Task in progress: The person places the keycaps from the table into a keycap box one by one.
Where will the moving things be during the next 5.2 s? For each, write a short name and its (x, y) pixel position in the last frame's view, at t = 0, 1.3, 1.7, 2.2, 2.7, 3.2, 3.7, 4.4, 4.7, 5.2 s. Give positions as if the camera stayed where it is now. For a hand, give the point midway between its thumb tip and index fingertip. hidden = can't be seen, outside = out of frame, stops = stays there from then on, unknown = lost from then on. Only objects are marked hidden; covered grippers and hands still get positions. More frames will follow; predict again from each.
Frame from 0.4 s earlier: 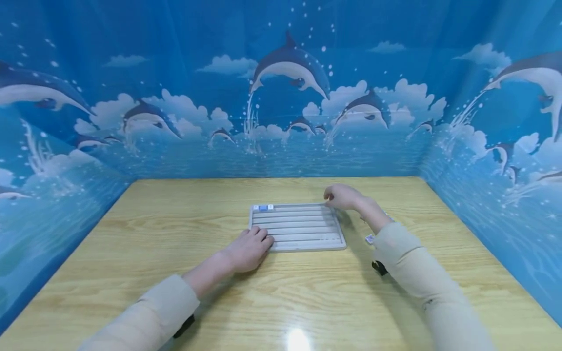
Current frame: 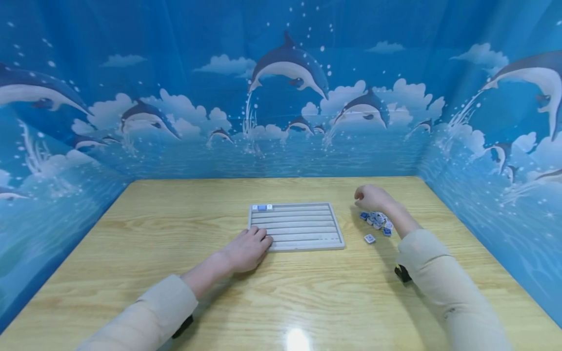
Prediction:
white keycap: hidden (375, 211) (376, 209) (374, 204) (375, 201) (368, 199) (355, 199) (342, 202) (335, 202) (323, 201)
right hand: (355, 200) (375, 211) (374, 205) (374, 203) (374, 202) (366, 199) (354, 201) (341, 203) (333, 204) (320, 203)

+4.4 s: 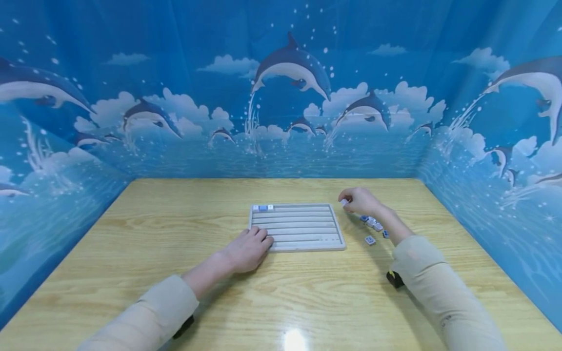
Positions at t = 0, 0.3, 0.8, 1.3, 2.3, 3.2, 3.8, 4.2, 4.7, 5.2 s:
white keycap: (343, 203) (337, 203) (325, 202) (306, 204) (281, 206) (281, 208) stops
right hand: (342, 204) (334, 205) (321, 204) (303, 205) (282, 208) (283, 209) (280, 209) (277, 209) (275, 209) (280, 208)

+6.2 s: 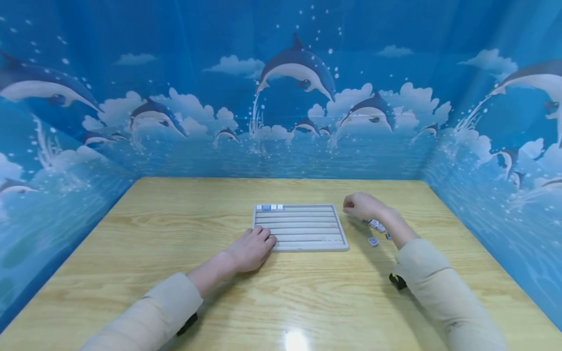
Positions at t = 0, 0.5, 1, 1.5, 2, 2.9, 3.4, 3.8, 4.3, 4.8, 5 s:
blue keycap: (367, 220) (367, 220) (366, 221) (366, 220) (365, 216) (352, 206) (343, 205) (337, 206) (328, 206) (317, 204) (312, 203)
right hand: (343, 211) (362, 213) (363, 218) (363, 221) (363, 217) (348, 207) (340, 205) (334, 206) (327, 208) (315, 206) (311, 203)

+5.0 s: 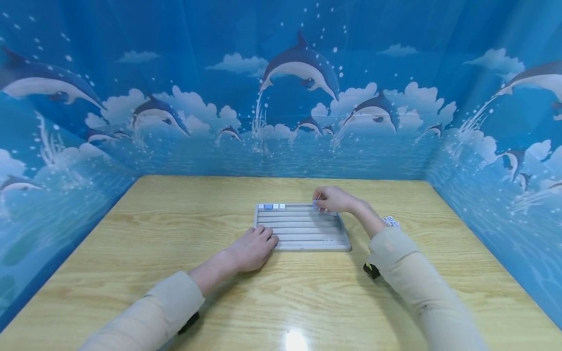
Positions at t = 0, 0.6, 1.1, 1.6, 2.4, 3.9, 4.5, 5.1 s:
blue keycap: (315, 203) (309, 202) (297, 200) (294, 204) (294, 206) (291, 207) stops
right hand: (313, 203) (308, 200) (296, 196) (292, 204) (293, 208) (290, 210) (289, 209) (294, 208)

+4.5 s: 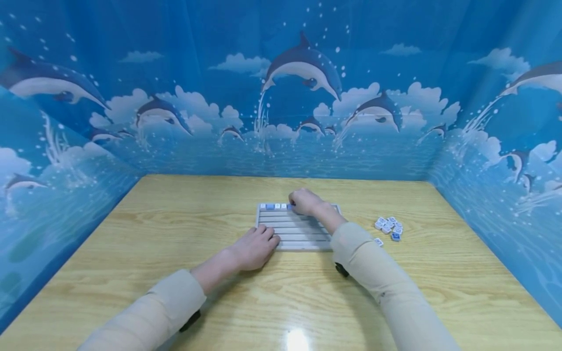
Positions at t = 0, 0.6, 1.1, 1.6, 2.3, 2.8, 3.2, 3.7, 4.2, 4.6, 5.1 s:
right hand: (291, 209) (295, 208) (291, 207) (291, 208) (289, 207) (289, 207) (288, 208) (300, 206) (341, 205) (368, 211) (381, 217)

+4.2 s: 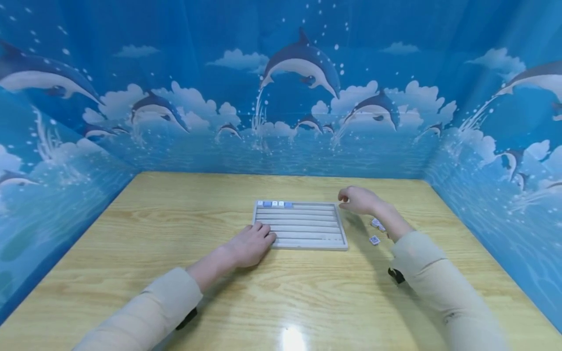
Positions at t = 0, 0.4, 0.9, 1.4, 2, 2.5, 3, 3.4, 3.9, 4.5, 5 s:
white keycap: hidden hidden (379, 218) (377, 217) (378, 212) (375, 209) (367, 204) (358, 203) (341, 204) (322, 202) (306, 202)
right hand: (339, 204) (366, 209) (378, 216) (375, 220) (377, 212) (374, 210) (365, 205) (356, 204) (340, 206) (320, 204) (304, 203)

